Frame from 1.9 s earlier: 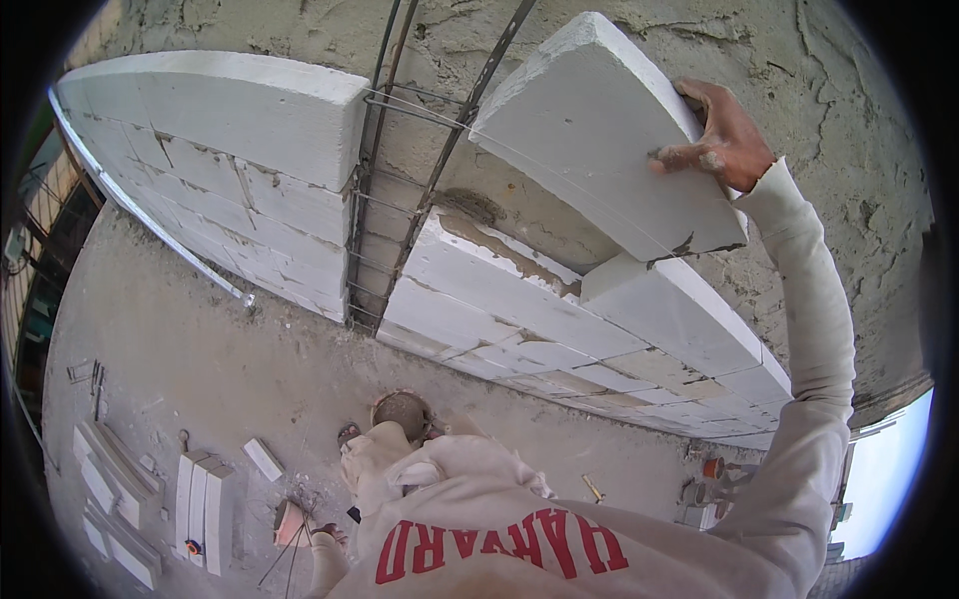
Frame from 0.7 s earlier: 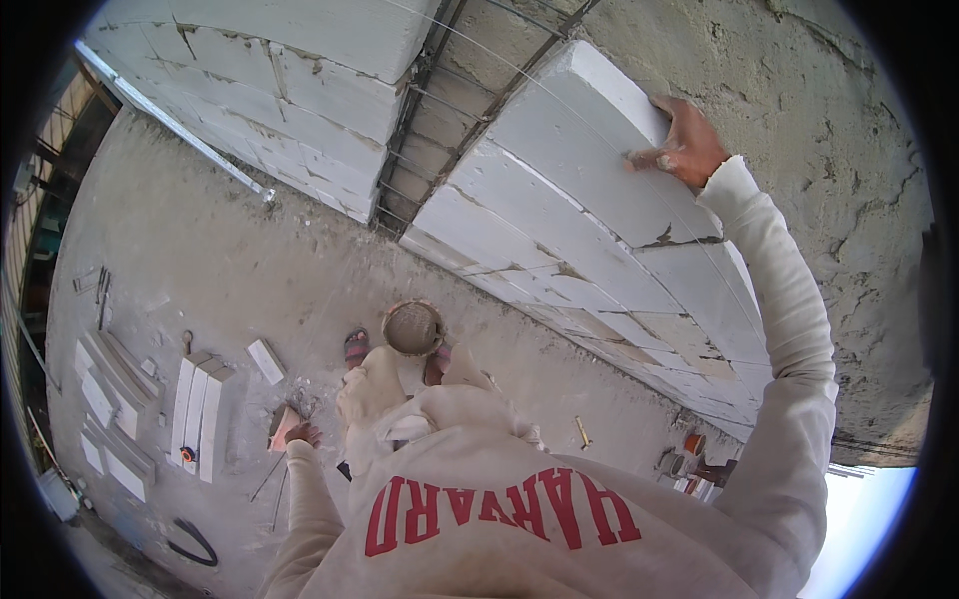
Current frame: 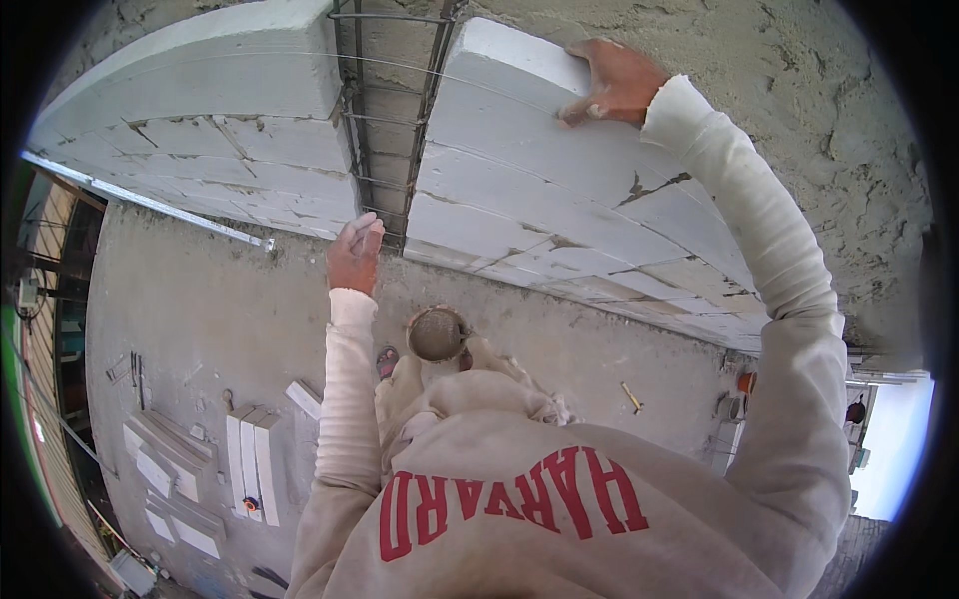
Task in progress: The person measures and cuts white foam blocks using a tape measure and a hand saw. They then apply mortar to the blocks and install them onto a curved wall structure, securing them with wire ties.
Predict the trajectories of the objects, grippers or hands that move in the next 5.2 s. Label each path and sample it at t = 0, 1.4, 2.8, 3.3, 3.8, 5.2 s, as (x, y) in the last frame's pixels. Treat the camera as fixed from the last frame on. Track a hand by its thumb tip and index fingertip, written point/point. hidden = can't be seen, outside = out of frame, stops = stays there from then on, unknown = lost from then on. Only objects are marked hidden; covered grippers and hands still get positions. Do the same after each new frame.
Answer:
white foam block: (539, 117) (571, 114) (526, 136) (520, 140) (508, 141) (525, 129)
left hand: (373, 234)/(369, 225) (419, 75)/(395, 77) (412, 92)/(370, 87) (396, 104)/(364, 90) (390, 101)/(359, 78) (393, 98)/(366, 83)
right hand: (572, 127)/(575, 54) (617, 206)/(635, 167) (580, 245)/(571, 239) (575, 254)/(567, 246) (576, 271)/(576, 277) (575, 234)/(573, 219)

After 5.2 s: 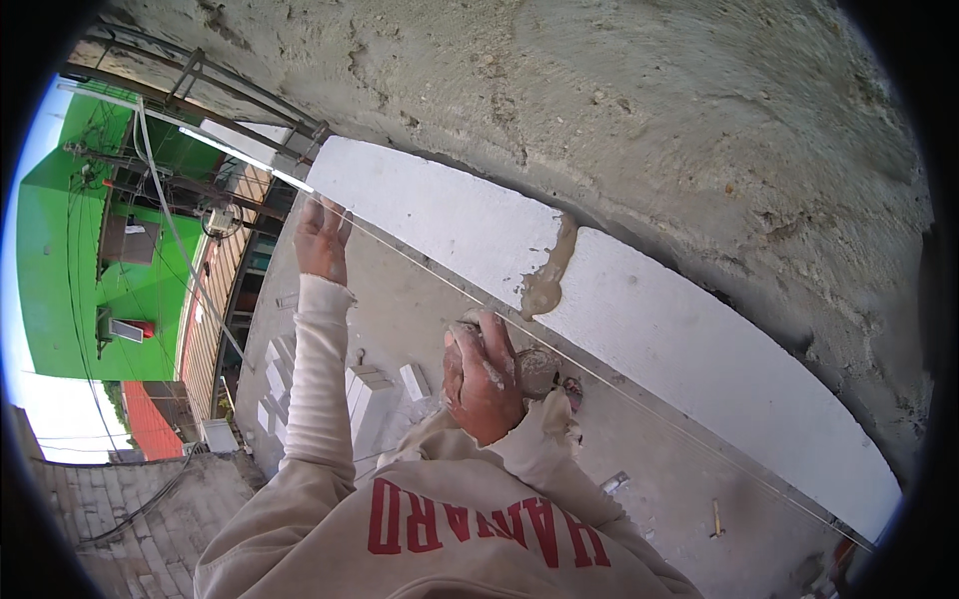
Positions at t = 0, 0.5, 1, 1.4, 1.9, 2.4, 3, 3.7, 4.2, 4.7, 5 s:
white foam block: (437, 222) (447, 218) (456, 211) (456, 211) (456, 211) hidden hidden hidden hidden hidden hidden
left hand: (334, 204)/(329, 188) (336, 201)/(334, 187) (357, 221)/(358, 202) (374, 327)/(380, 325) (373, 400)/(377, 400) (326, 352)/(335, 362) (298, 320)/(302, 326) (213, 185)/(216, 185) (189, 134)/(190, 135) stops
right hand: (456, 347)/(458, 330) (485, 336)/(488, 320) (498, 366)/(503, 358) (555, 429)/(559, 431) (484, 335)/(497, 336) (430, 290)/(445, 283) (322, 206)/(324, 204) (243, 164)/(245, 166) (201, 147)/(204, 147) (191, 125)/(194, 124) (190, 127)/(194, 126)

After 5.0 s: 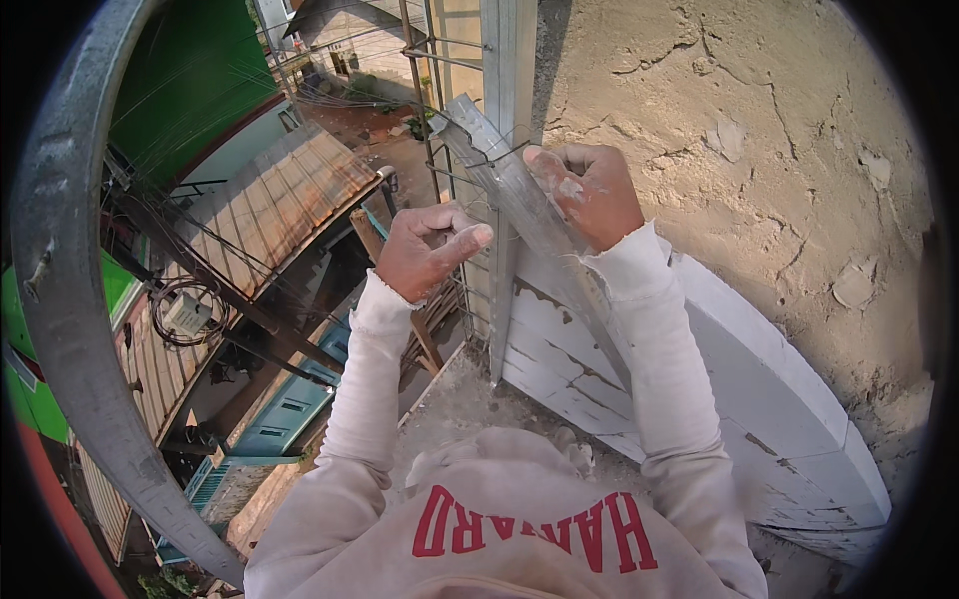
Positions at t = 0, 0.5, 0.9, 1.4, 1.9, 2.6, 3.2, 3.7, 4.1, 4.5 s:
left hand: (486, 232)/(466, 248) (485, 202)/(467, 194) (473, 126)/(464, 118) (373, 102)/(362, 104) (315, 142)/(306, 152) (426, 156)/(414, 146) (404, 201)/(411, 210) (465, 122)/(470, 103) (365, 174)/(370, 172) (476, 207)/(502, 223)
right hand: (542, 166)/(551, 184) (589, 189)/(570, 197) (558, 137)/(548, 146) (536, 137)/(532, 149) (542, 136)/(545, 155) (718, 215)/(703, 211) (572, 285)/(552, 263) (525, 119)/(514, 128) (640, 140)/(619, 150) (678, 216)/(648, 230)

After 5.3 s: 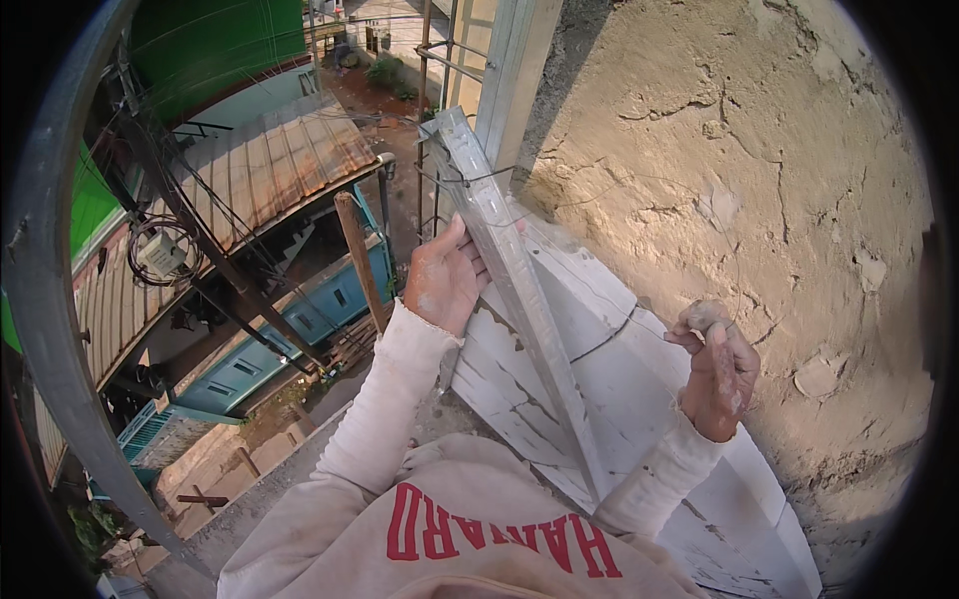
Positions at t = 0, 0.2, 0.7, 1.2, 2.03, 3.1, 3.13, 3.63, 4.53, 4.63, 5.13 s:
white guide string: hidden hidden hidden hidden hidden (565, 116) (563, 113) (586, 52) (743, 196) (735, 189) (735, 208)
thin dark tie wire: (659, 307) (601, 264) (684, 283) (695, 284) hidden hidden hidden hidden hidden hidden hidden
left hand: (455, 212)/(492, 209) (453, 215)/(487, 204) (432, 199)/(443, 205) (429, 166)/(402, 180) (411, 147)/(399, 149) (378, 44)/(361, 61) (370, 41)/(354, 59) (360, 11)/(337, 26) (401, 6)/(364, 14) (396, 13)/(360, 24) (347, 26)/(321, 46)
right hand: (729, 329)/(697, 319) (695, 313)/(680, 314) (643, 279)/(638, 274) (657, 271)/(641, 270) (599, 335)/(598, 333) (605, 151)/(606, 159) (604, 147)/(607, 152) (623, 84)/(628, 74) (600, 109)/(596, 55) (586, 92)/(578, 32) (577, 97)/(570, 75)

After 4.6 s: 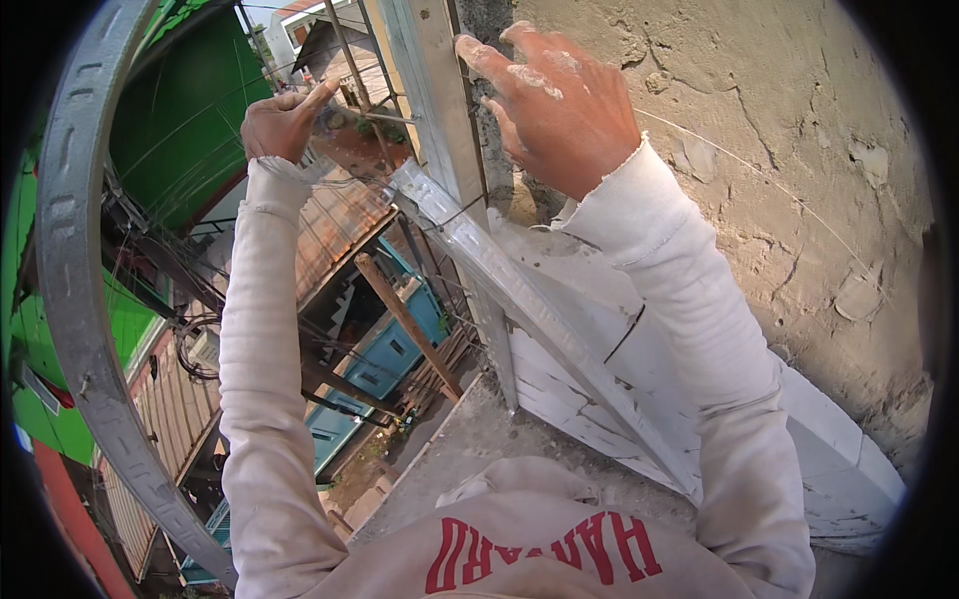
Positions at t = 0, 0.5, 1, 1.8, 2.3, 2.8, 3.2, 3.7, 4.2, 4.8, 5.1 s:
white guide string: (697, 138) (703, 159) (499, 93) (617, 127) (694, 162) stops
thin dark tie wire: hidden hidden hidden hidden hidden (518, 81) (534, 86) (543, 146) (574, 111) (618, 65) (571, 52)
thin dark tie wire: hidden hidden (278, 241) (286, 289) (313, 272) hidden hidden hidden (756, 81) (800, 328) (800, 328)
left hand: (335, 88)/(311, 107) (300, 114)/(286, 137) (252, 211)/(251, 236) (274, 262)/(276, 271) (286, 278)/(294, 279) (379, 431)/(398, 394) (304, 156)/(274, 125) (131, 162)/(159, 107) (855, 275)/(834, 253) (329, 152)/(306, 89) (461, 141)/(463, 116)
right hand: (519, 102)/(482, 51) (514, 109)/(502, 90) (570, 119)/(557, 101) (333, 102)/(342, 94) (378, 203)/(372, 182) (515, 102)/(476, 141) (557, 99)/(494, 133) (537, 181)/(507, 199) (636, 152)/(597, 172) (627, 91)/(553, 116) (503, 117)/(487, 117)

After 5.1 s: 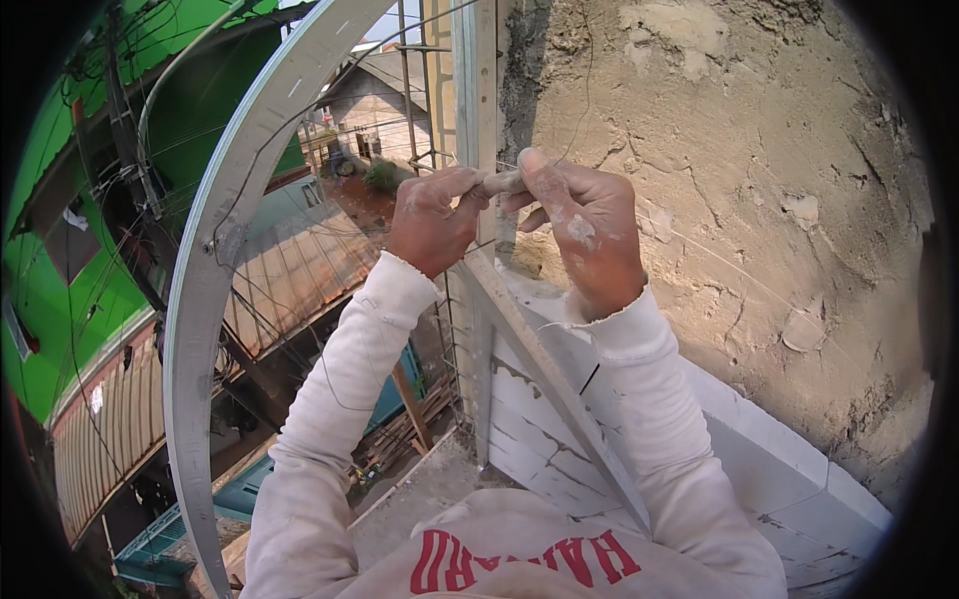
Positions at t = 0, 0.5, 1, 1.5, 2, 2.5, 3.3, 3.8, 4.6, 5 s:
thin dark tie wire: (569, 142) (443, 155) (434, 123) (563, 143) (499, 90) (485, 88) (474, 102) (435, 129) (491, 121) (479, 84)
left hand: (489, 193)/(493, 176) (422, 153)/(435, 153) (436, 169)/(443, 166) (549, 171)/(550, 167) (442, 74)/(454, 74) (468, 94)/(472, 89) (441, 92)/(444, 101) (439, 158)/(439, 154) (471, 159)/(468, 139) (452, 68)/(469, 77)
right hand: (529, 174)/(515, 175) (584, 218)/(585, 199) (558, 200)/(566, 184) (559, 162)/(559, 158) (555, 134)/(573, 137) (519, 108)/(520, 105) (490, 97)/(508, 103) (438, 114)/(459, 119) (500, 108)/(502, 116) (509, 90)/(509, 92)

